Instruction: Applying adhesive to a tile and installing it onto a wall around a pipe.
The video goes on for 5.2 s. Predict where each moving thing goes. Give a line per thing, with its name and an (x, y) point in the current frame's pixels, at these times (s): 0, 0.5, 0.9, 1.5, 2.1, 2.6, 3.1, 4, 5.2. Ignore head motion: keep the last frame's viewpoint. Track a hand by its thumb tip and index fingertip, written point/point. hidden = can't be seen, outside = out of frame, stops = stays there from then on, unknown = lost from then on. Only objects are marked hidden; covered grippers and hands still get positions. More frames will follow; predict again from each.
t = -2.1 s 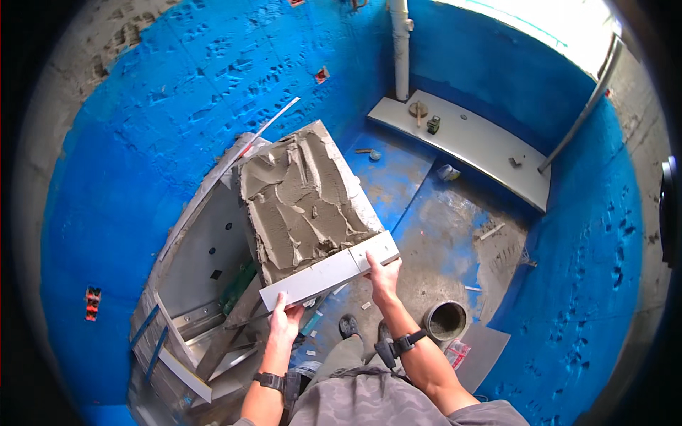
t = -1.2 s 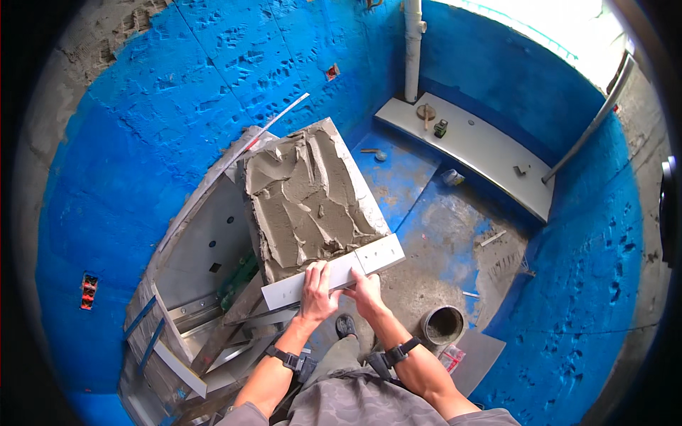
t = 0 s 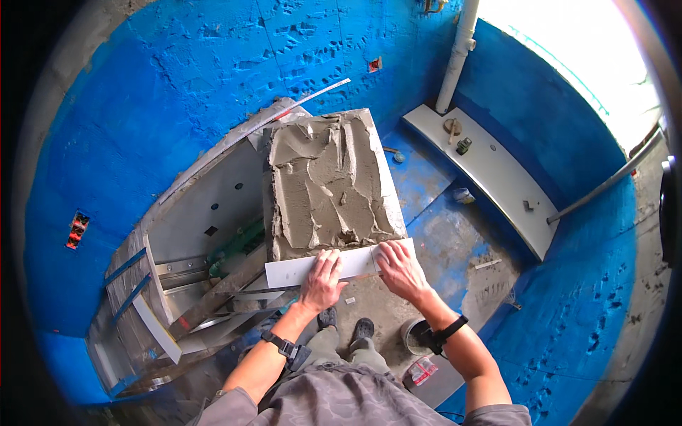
left hand: (344, 285)/(341, 259) (329, 277)/(329, 259) (328, 275)/(328, 260) (327, 274)/(326, 260) (329, 275)/(328, 259) (327, 276)/(326, 257) (360, 284)/(365, 262) (356, 281)/(355, 262) (359, 284)/(355, 264)
right hand: (382, 275)/(380, 257) (368, 276)/(363, 256) (366, 273)/(363, 256) (363, 272)/(362, 252) (364, 271)/(364, 252) (366, 276)/(364, 255) (400, 261)/(409, 252) (417, 261)/(412, 258) (385, 301)/(394, 302)

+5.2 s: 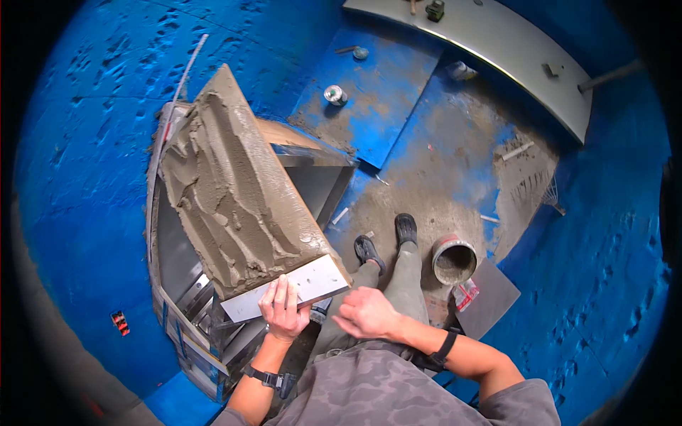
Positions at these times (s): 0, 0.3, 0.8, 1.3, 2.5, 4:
left hand: (308, 297)/(290, 283) (300, 297)/(285, 284) (300, 297)/(288, 283) (302, 320)/(299, 317) (311, 334)/(311, 322) (263, 306)/(272, 305)
right hand: (338, 316)/(352, 312) (312, 328)/(323, 322) (315, 323)/(325, 320) (330, 318)/(342, 322) (275, 330)/(273, 326) (326, 304)/(338, 310)

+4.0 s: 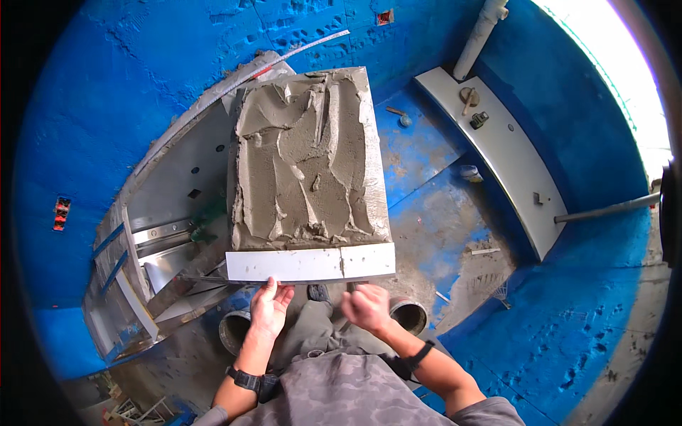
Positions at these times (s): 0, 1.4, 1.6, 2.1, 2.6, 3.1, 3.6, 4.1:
left hand: (269, 277)/(277, 280) (272, 263)/(284, 269) (271, 262)/(284, 268) (271, 261)/(282, 266) (271, 261)/(282, 266) (269, 260)/(281, 265) (291, 272)/(299, 272) (244, 342)/(250, 339)
right hand: (347, 294)/(359, 301) (400, 257)/(392, 255) (396, 260)/(392, 240) (391, 275)/(390, 262) (399, 284)/(395, 279) (432, 261)/(426, 244) (391, 201)/(377, 166) (338, 200)/(351, 204)

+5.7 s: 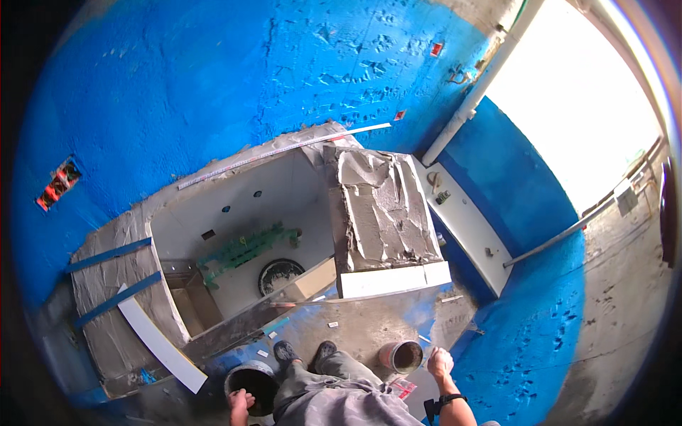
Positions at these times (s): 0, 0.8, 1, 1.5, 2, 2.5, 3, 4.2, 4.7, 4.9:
mortar trowel with wooden handle: hidden hidden hidden (254, 408) (269, 390) (243, 383) (255, 395) (280, 397) (390, 218) (398, 202)
left hand: (243, 389)/(241, 390) (276, 416)/(274, 419) outside outside (433, 421)/(432, 422) (418, 425)/(419, 424) outside outside (279, 408)/(277, 410) (289, 408)/(287, 410)
right hand: (434, 349)/(434, 356) (411, 351)/(406, 347) (395, 336)/(391, 329) (270, 394)/(277, 395) (264, 387)/(267, 386) (258, 374)/(253, 370) (261, 381)/(261, 376) (326, 399)/(312, 387) (395, 252)/(399, 245) (399, 241)/(403, 233)

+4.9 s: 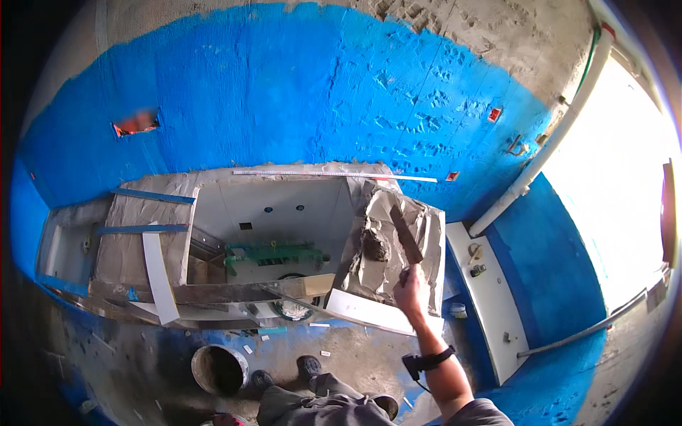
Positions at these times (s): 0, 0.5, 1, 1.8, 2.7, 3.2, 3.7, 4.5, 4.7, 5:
mortar trowel with wooden handle: (407, 240) (390, 287) (414, 276) (414, 263) (438, 282) (435, 299) (416, 297) (384, 304) (392, 307) (424, 321)
left hand: (239, 393)/(236, 395) (247, 399)/(246, 402) (239, 405)/(240, 409) (233, 393)/(236, 396) (236, 395)/(236, 399) (234, 388)/(234, 391) (237, 401)/(237, 403) (237, 403)/(239, 405) stops
right hand: (401, 281)/(408, 274) (402, 287)/(410, 293) (425, 278)/(431, 281) (426, 269)/(430, 280) (451, 290)/(456, 294) (451, 314)/(453, 327) (433, 313)/(433, 324) (409, 306)/(415, 318) (410, 313)/(417, 316) (445, 329)/(451, 333)

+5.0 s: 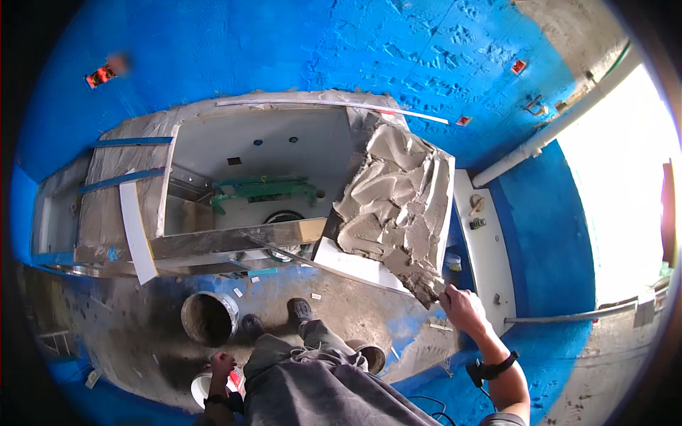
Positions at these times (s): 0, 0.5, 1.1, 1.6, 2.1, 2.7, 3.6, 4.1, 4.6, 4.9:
mortar trowel with wooden handle: (423, 284) (434, 287) (427, 258) (307, 290) (204, 331) hidden hidden hidden hidden hidden
left hand: (231, 354)/(231, 356) (226, 340)/(225, 342) (229, 373)/(229, 373) (234, 380)/(236, 381) (235, 410)/(228, 408) (209, 329)/(208, 325) (319, 284)/(312, 282) (297, 250)/(302, 255) (311, 258)/(315, 262) (323, 268)/(322, 272)
right hand: (443, 295)/(450, 299) (453, 302)/(449, 315) (444, 262)/(447, 276) (340, 302)/(350, 310) (218, 339)/(220, 339) (346, 331)/(353, 334) (413, 296)/(405, 292) (410, 294)/(405, 292) (411, 294)/(402, 291) (400, 294)/(392, 301)

